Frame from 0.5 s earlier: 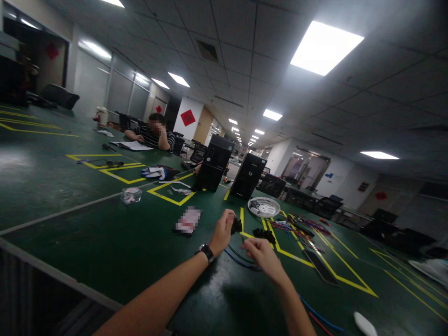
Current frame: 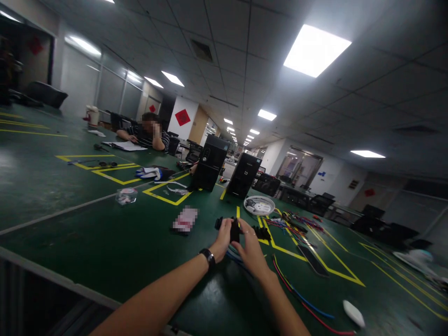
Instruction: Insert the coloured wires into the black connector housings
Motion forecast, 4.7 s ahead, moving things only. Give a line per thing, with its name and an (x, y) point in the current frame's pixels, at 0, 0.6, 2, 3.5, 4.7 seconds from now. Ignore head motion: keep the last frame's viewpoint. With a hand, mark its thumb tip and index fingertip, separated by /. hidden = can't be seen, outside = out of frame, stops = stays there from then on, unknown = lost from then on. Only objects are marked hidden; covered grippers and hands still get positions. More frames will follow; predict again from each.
black connector housing: (234, 231) (230, 220) hidden hidden hidden
black connector housing: (258, 231) (244, 227) (237, 230) (238, 231) (240, 237)
yellow-green wire: (245, 243) (251, 257) stops
left hand: (230, 217)/(233, 221) (244, 237)/(247, 228) (236, 227)/(239, 225) (235, 222)/(239, 222) (239, 227)/(243, 227)
right hand: (234, 241)/(236, 220) (247, 227)/(247, 216) (275, 258)/(274, 259) (280, 250)/(279, 251) (277, 248)/(278, 253)

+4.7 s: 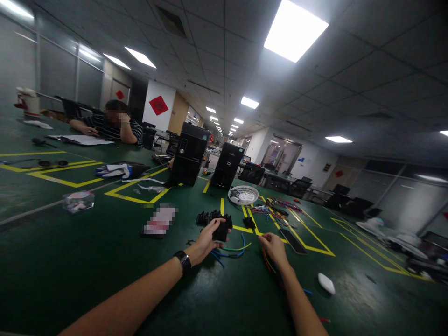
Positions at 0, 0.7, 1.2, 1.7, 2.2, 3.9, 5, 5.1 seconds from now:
black connector housing: (221, 231) (215, 227) (220, 225) (225, 231) (226, 229) hidden (202, 219) (202, 219)
black connector housing: (249, 222) (249, 222) (249, 222) (249, 222) (249, 222) (249, 222) (239, 220) (240, 223)
dark green wire: (267, 257) (277, 269) (270, 277) (253, 248) (244, 253) (226, 261) (210, 235) (210, 235)
right hand: (260, 237)/(261, 240) (264, 238)/(264, 243) (250, 227)/(248, 218) (234, 234)/(236, 238) (232, 236)/(237, 240) (236, 236)/(231, 245) (237, 224)/(237, 210) (245, 221)/(242, 213)

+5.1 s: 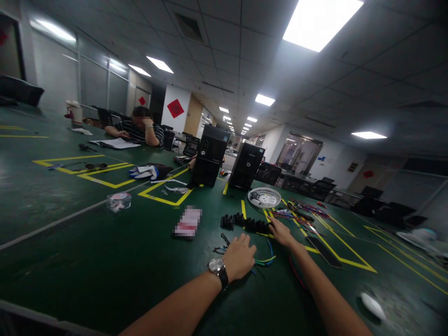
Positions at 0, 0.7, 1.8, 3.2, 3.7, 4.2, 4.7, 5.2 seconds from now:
black connector housing: (265, 228) (249, 233) (247, 235) (253, 238) (218, 215) (253, 241) (232, 223) (232, 224)
red wire: (295, 273) hidden (304, 285) (306, 281) (264, 251) (258, 282) stops
blue wire: (353, 315) (353, 315) (353, 315) (353, 315) (353, 315) (353, 315) (353, 315) (313, 278)
left hand: (253, 257)/(252, 254) (243, 222)/(247, 221) (245, 225)/(248, 221) (254, 225)/(259, 226) (210, 205)/(220, 207) (245, 220)/(258, 227) (235, 228)/(237, 219) (231, 231)/(233, 221)
right hand: (270, 227)/(266, 218) (263, 237)/(260, 221) (254, 241)/(257, 250) (254, 244)/(253, 253) (258, 241)/(253, 250) (254, 250)/(250, 228) (274, 235)/(271, 220) (308, 277)/(305, 273)

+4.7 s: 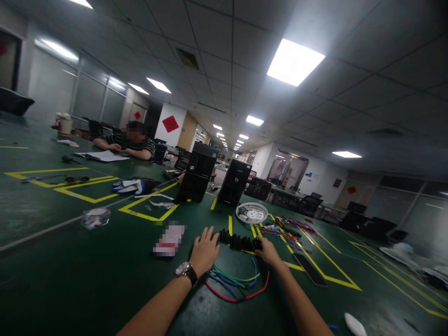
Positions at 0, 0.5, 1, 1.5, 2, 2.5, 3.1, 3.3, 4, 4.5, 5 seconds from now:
black connector housing: (214, 239) (214, 239) (222, 239) (226, 252) (229, 245) (233, 250) (222, 239) (203, 227) (207, 233) hidden hidden
red wire: (239, 300) (239, 300) (239, 300) (239, 300) (239, 300) (239, 300) (239, 300) (239, 300) (239, 300) (272, 277) (277, 289)
blue wire: (333, 328) (286, 292) (259, 310) (247, 302) (249, 295) (247, 295) (246, 288) (245, 285) (218, 276) (216, 277) (222, 289)
yellow-green wire: (244, 280) (244, 280) (244, 280) (244, 280) (244, 280) (244, 280) (244, 280) (244, 280) (255, 273) (260, 271) (262, 276)
left hand: (218, 244)/(221, 234) (213, 248)/(217, 237) (231, 246)/(224, 230) (229, 246)/(229, 235) (235, 250)/(232, 233) (234, 259)/(242, 242) (225, 241)/(223, 228) (209, 227)/(205, 218) (212, 225)/(212, 225) (226, 239)/(228, 232) (224, 240)/(221, 224)
right hand: (258, 251)/(256, 235) (290, 295)/(287, 291) (243, 255)/(243, 257) (238, 254)/(238, 259) (237, 255)/(237, 260) (234, 261)/(239, 266) (242, 255)/(241, 269) (253, 248)/(247, 258) (230, 273)/(227, 263) (231, 282)/(226, 277) (235, 285)/(231, 284)

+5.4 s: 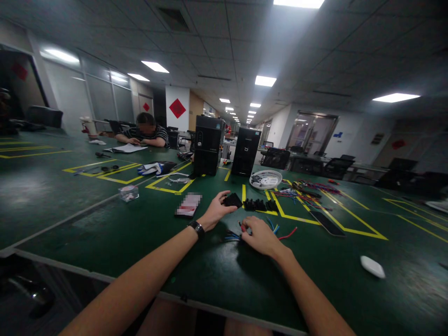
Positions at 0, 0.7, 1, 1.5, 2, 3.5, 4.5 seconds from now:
black connector housing: (232, 201) (235, 205) (238, 207) (238, 211) (238, 211) (239, 202) (237, 193)
red wire: (288, 235) (288, 235) (288, 235) (288, 235) (288, 235) (280, 219) (248, 222)
left hand: (238, 208)/(231, 193) (244, 215)/(239, 198) (242, 217)/(241, 201) (240, 219)/(244, 206) (239, 205)/(245, 205) (245, 191)/(243, 191) (242, 189)/(240, 188)
right hand: (245, 232)/(245, 234) (242, 215)/(242, 225) (244, 214)/(243, 224) (245, 212)/(245, 227) (241, 213)/(243, 228) (246, 214)/(242, 215) (236, 233)/(234, 230)

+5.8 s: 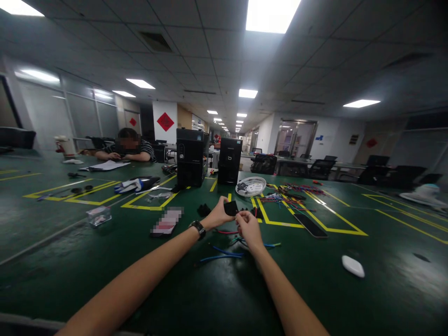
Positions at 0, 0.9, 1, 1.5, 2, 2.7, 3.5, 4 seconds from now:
black connector housing: (231, 208) (226, 216) (226, 216) (226, 217) (228, 217) (220, 214) (223, 205) (231, 197)
left hand: (236, 218)/(230, 204) (230, 225)/(230, 208) (230, 223)/(229, 208) (230, 225)/(229, 210) (231, 224)/(234, 209) (212, 202)/(218, 197) (214, 195)/(217, 192) (232, 181)/(234, 183)
right hand: (237, 214)/(238, 216) (232, 218)/(237, 224) (232, 218)/(237, 223) (231, 218)/(236, 223) (232, 220)/(239, 227) (229, 215)/(230, 228) (227, 222)/(226, 233) (208, 251)/(206, 253)

